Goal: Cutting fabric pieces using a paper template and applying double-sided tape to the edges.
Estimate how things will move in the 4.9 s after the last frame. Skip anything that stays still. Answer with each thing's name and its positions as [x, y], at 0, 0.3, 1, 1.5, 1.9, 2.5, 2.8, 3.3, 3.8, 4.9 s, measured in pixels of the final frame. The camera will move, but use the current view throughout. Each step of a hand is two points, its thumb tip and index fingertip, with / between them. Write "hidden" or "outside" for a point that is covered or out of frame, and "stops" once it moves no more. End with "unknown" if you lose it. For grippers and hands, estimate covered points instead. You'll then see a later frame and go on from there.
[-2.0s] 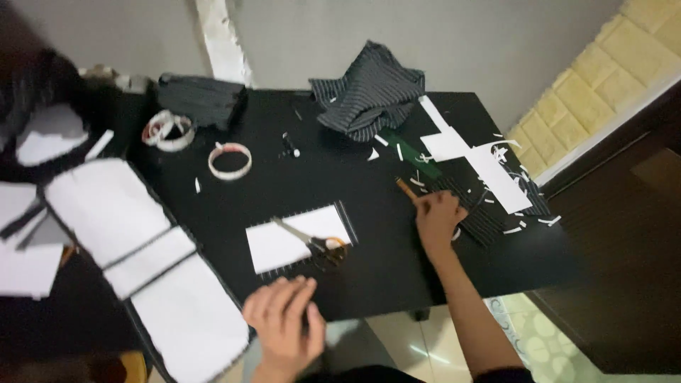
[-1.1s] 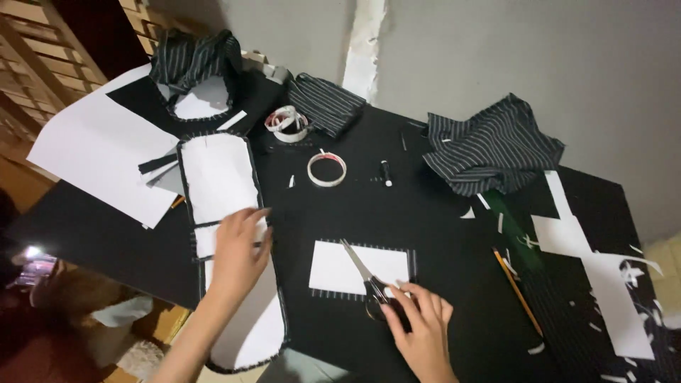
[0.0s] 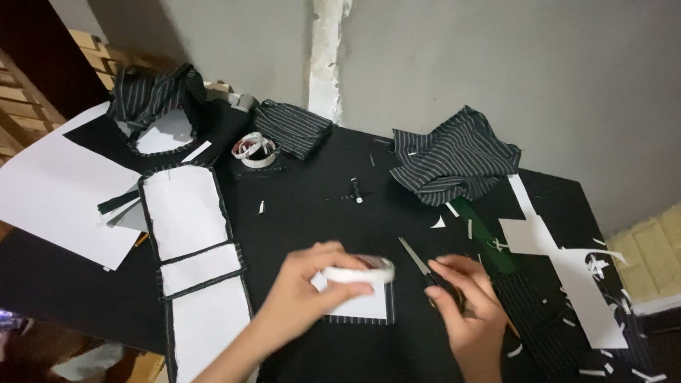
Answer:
white double-sided tape roll: [359, 269] [359, 301] [348, 286] [369, 292] [400, 320] [379, 314] [358, 310] [368, 324] [363, 320] [366, 309]
left hand: [369, 287]/[367, 272] [386, 323]/[368, 313] [367, 328]/[353, 326] [360, 323]/[358, 328] [386, 356]/[376, 322] [363, 306]/[380, 304] [340, 311]/[353, 302] [352, 322]/[365, 316] [349, 321]/[361, 320] [355, 322]/[369, 316]
right hand: [429, 284]/[429, 263] [382, 300]/[380, 305] [406, 309]/[410, 316] [513, 290]/[511, 301] [416, 298]/[408, 274] [410, 293]/[402, 295] [638, 378]/[654, 374] outside [551, 370]/[554, 366] [544, 358]/[527, 369]

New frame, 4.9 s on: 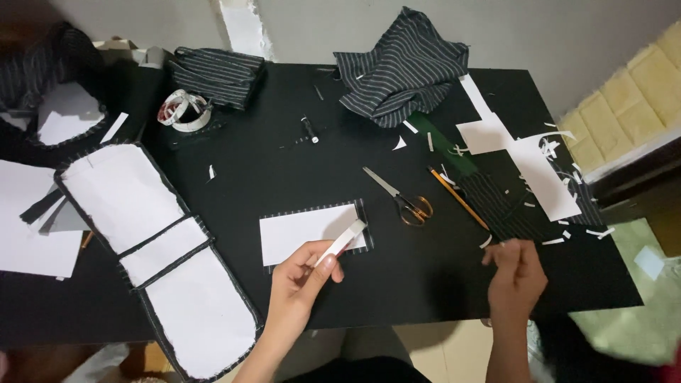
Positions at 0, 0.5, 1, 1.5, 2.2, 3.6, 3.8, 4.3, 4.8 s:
white double-sided tape roll: [340, 243] [329, 232] [340, 227] [348, 238] [340, 233] [364, 247] [372, 252] [345, 259] [358, 282]
left hand: [332, 258]/[345, 248] [305, 235]/[319, 223] [313, 233]/[324, 218] [328, 254]/[337, 241] [324, 252]/[337, 240] [350, 263]/[363, 258] [355, 266]/[372, 263] [350, 290]/[357, 288] [366, 294]/[373, 273]
right hand: [513, 241]/[499, 255] [497, 239]/[493, 228] [498, 241]/[495, 232] [369, 266]/[362, 261] [575, 261]/[556, 265] [590, 307]/[603, 296] [593, 292]/[604, 280] [366, 266]/[376, 257] [371, 269]/[366, 263]

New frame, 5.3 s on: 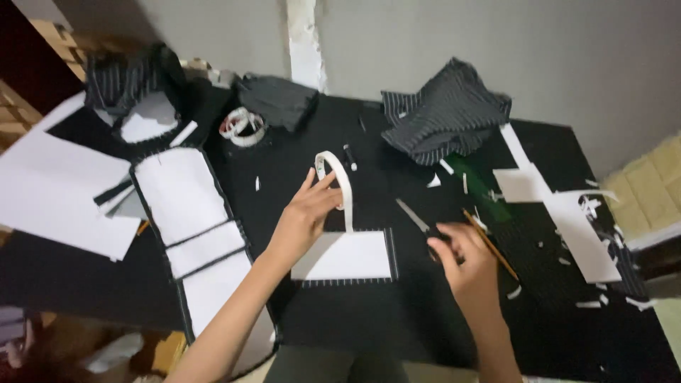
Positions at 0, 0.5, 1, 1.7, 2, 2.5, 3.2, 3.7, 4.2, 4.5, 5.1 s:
orange-handled scissors: [429, 232] [420, 223] [400, 175] [419, 180] [407, 181] [409, 186] [422, 196] [429, 194] [397, 189] [387, 201] [386, 194]
white double-sided tape roll: [333, 181] [327, 159] [372, 187] [384, 181] [372, 182] [354, 177] [377, 202] [377, 192] [348, 157] [359, 167] [349, 167]
left hand: [329, 201]/[350, 198] [334, 179]/[344, 172] [360, 211]/[362, 218] [352, 195]/[353, 188] [342, 185]/[344, 177] [334, 157]/[334, 155] [395, 187]/[412, 156] [386, 217]/[386, 208] [333, 169]/[344, 174] [345, 177]/[355, 185] [336, 179]/[344, 183]
right hand: [437, 247]/[437, 234] [429, 241]/[429, 243] [379, 187]/[377, 197] [402, 183]/[398, 198] [414, 191]/[395, 212] [394, 206]/[411, 212] [389, 198]/[400, 197] [393, 193]/[404, 196] [382, 206]/[389, 210] [373, 218]/[389, 222] [374, 215]/[402, 219]

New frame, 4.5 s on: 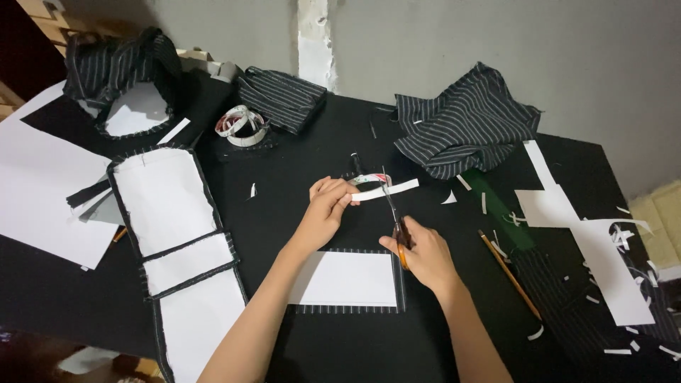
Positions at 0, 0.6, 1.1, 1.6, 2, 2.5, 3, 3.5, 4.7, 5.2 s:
orange-handled scissors: [397, 221] [396, 213] [385, 221] [389, 221] [388, 224] [377, 236] [379, 236] [383, 236] [422, 205] [410, 208]
white double-sided tape roll: [367, 184] [356, 182] [307, 171] stops
short white tape strip: hidden [388, 188] [366, 204] [333, 177] [350, 182] [362, 191] [362, 191] [363, 190] [353, 186] [393, 203]
left hand: [351, 193]/[361, 203] [340, 194]/[348, 198] [350, 197]/[351, 195] [334, 180]/[334, 174] [347, 188]/[341, 163] [361, 198]/[352, 168] [361, 199]/[352, 168] [362, 199]/[354, 169] [351, 191]/[352, 172] [378, 204]/[390, 195]
right hand: [379, 240]/[397, 244] [380, 238]/[412, 243] [406, 238]/[406, 206] [403, 243]/[405, 214] [370, 239]/[376, 245] [362, 249]/[371, 257] [364, 250]/[374, 261] [363, 249]/[377, 265] [407, 227]/[425, 222] [401, 217]/[401, 207]

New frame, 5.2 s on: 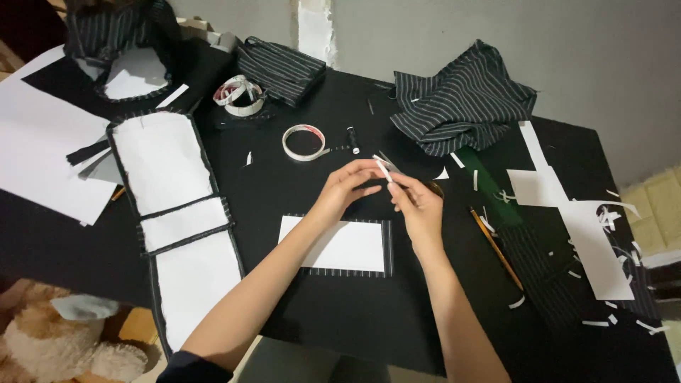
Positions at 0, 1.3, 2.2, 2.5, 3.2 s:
short white tape strip: [384, 171] [324, 245] stops
left hand: [370, 171]/[381, 163] [330, 235]/[344, 229] [323, 245]/[338, 227] [322, 250]/[338, 229] [320, 251]/[338, 228]
right hand: [392, 185]/[393, 176] [338, 243]/[340, 254] [333, 241]/[330, 249] [331, 242]/[330, 249] [329, 246]/[334, 252]

